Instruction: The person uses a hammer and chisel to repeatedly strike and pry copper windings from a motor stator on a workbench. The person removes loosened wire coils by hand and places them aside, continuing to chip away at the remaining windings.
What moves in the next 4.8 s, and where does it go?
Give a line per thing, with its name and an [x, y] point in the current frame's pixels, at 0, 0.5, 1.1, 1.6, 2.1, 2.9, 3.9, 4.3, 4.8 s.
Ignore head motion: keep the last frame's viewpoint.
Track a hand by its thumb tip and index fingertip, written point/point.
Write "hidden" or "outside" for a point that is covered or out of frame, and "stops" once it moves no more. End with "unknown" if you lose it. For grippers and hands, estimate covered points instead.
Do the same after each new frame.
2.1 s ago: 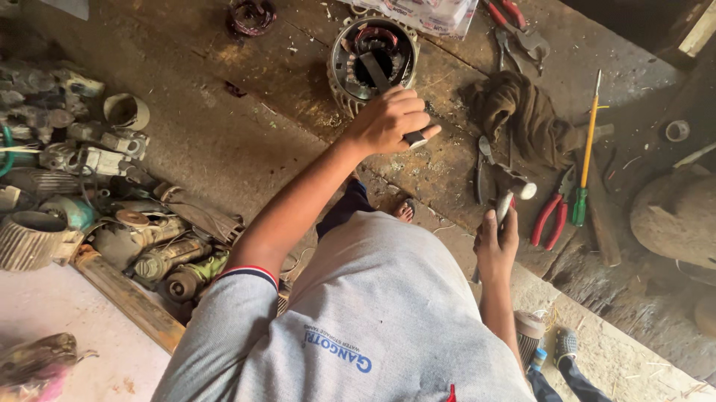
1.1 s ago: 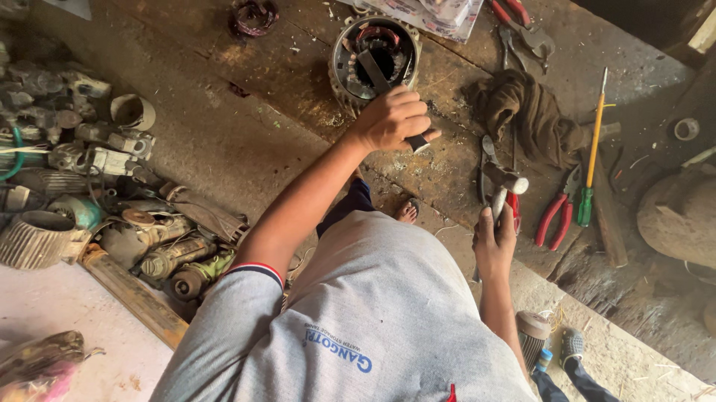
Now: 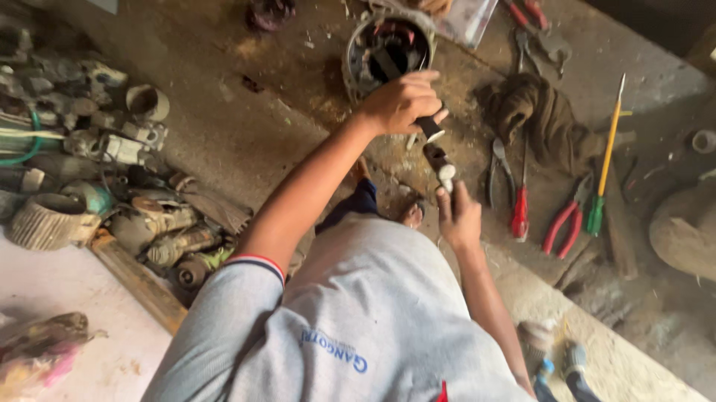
steel hammer: [449, 185] [505, 223] [533, 272] [625, 277] [486, 190] [630, 249] [442, 172] [635, 264] [457, 160]
flat steel chisel: [406, 94] [407, 85] [402, 92] [399, 88] [397, 84] [394, 86] [393, 85] [387, 81] [382, 71]
left hand: [443, 112]/[424, 115] [445, 105]/[425, 110] [440, 107]/[419, 114] [437, 103]/[419, 110] [436, 99]/[415, 103] [430, 97]/[413, 105] [429, 93]/[406, 104] [426, 93]/[404, 102] [423, 90]/[402, 99]
right hand: [437, 190]/[444, 192] [458, 173]/[460, 185] [490, 191]/[478, 189] [585, 243]/[576, 224] [486, 202]/[485, 203] [558, 229]/[554, 234] [442, 169]/[438, 173] [622, 256]/[577, 229] [449, 172]/[449, 169]

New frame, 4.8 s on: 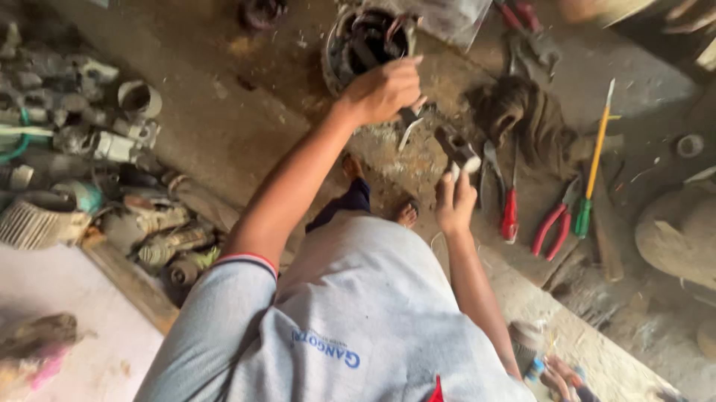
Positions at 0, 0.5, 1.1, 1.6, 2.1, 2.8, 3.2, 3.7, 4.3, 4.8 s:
steel hammer: [456, 171] [478, 205] [473, 206] [504, 269] [443, 186] [458, 182] [453, 193] stops
flat steel chisel: [385, 83] [356, 122] [387, 96] [391, 93] [391, 93] [459, 170] [511, 183] [500, 179] stops
finned motor stator: [369, 53] [369, 53] [369, 53] [369, 53] [369, 53] [369, 53] [368, 93] stops
copper wire coil: [384, 28] [384, 28] [384, 28] [384, 28] [384, 28] [384, 28] [393, 58] [376, 56] [358, 54] outside
left hand: [425, 102]/[404, 110] [388, 148]/[360, 137] [424, 127]/[397, 123] [431, 120]/[406, 117] [431, 119]/[408, 115] [451, 238]/[464, 217] [373, 73]/[400, 69] [363, 63]/[365, 56] [347, 47]/[349, 37] [228, 11]/outside
right hand: [449, 182]/[448, 179] [472, 209]/[465, 213] [468, 210]/[461, 214] [471, 216]/[458, 209] [439, 187]/[446, 191] [466, 188]/[456, 178] [503, 200]/[512, 186] [493, 201]/[507, 185] [495, 201]/[509, 188] [499, 197]/[513, 184]

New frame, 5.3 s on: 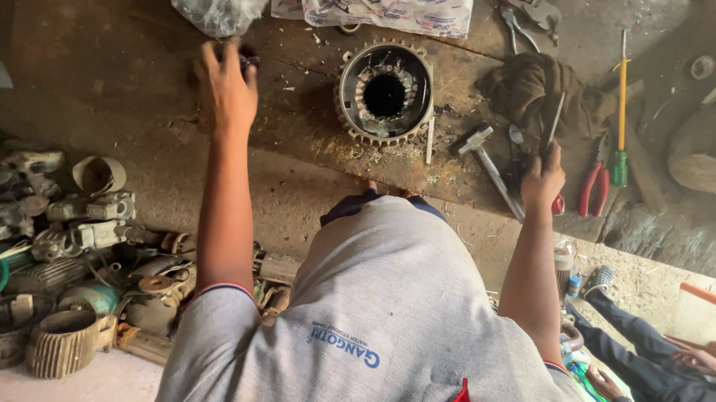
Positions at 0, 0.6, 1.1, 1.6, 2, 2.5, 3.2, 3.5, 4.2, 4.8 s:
flat steel chisel: [550, 132] [545, 128] [525, 134] [522, 127] [515, 134] [515, 146] [530, 153] stops
finned motor stator: [385, 94] [387, 84] [380, 83] [377, 65] [385, 84] [388, 77] [396, 92] [400, 93] [420, 100] [420, 100]
copper wire coil: [237, 60] [261, 65] stops
large red-handled cutters: [535, 9] [535, 9] [535, 9] [535, 9] [535, 9] [535, 9] [520, 7] [530, 18] [556, 97] [488, 101]
left hand: [251, 70]/[238, 42] [396, 109]/[385, 100] [430, 96]/[402, 85] [423, 70]/[408, 59] [410, 43]/[401, 33] [389, 132]/[355, 52] [424, 141]/[360, 95] [430, 145]/[366, 100] [414, 176]/[381, 149] [414, 184]/[399, 162]
right hand: [538, 157]/[548, 139] [538, 147]/[548, 129] [523, 155]/[539, 134] [528, 156]/[543, 135] [525, 161]/[542, 140] [541, 154]/[549, 138] [527, 19]/[534, 7] [545, 31]/[550, 15] [590, 113]/[603, 103] [557, 124]/[565, 115]

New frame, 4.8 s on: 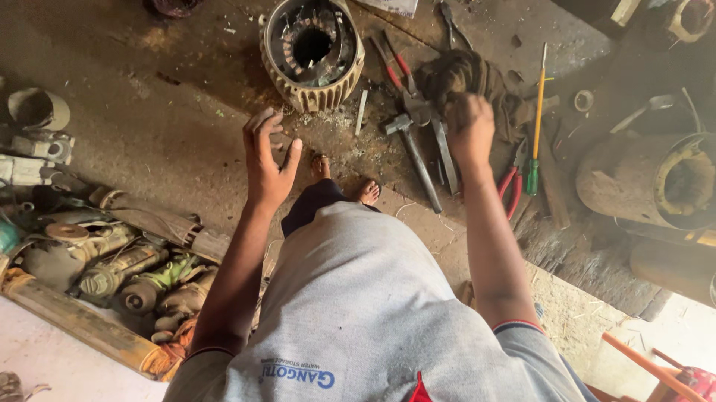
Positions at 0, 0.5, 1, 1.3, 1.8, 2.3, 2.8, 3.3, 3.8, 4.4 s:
finned motor stator: [312, 53] [312, 53] [312, 53] [310, 51] [311, 48] [326, 54] [313, 35] [307, 29] [310, 24] [310, 14]
red-handled pliers: [512, 180] [515, 163] [489, 168] [359, 124] [320, 89] [326, 121] [313, 80] [332, 102] [338, 99] [349, 77]
left hand: [297, 142]/[279, 114] [266, 150]/[244, 128] [253, 75]/[240, 52] outside outside outside outside outside outside [278, 36]/[265, 13]
right hand: [449, 107]/[456, 99] [484, 171]/[515, 168] [478, 183]/[471, 182] [375, 154]/[377, 152] [337, 118]/[349, 122] [335, 145]/[343, 143] [324, 116]/[343, 127] [340, 131]/[340, 124] [348, 124]/[346, 118] [359, 111]/[362, 114]

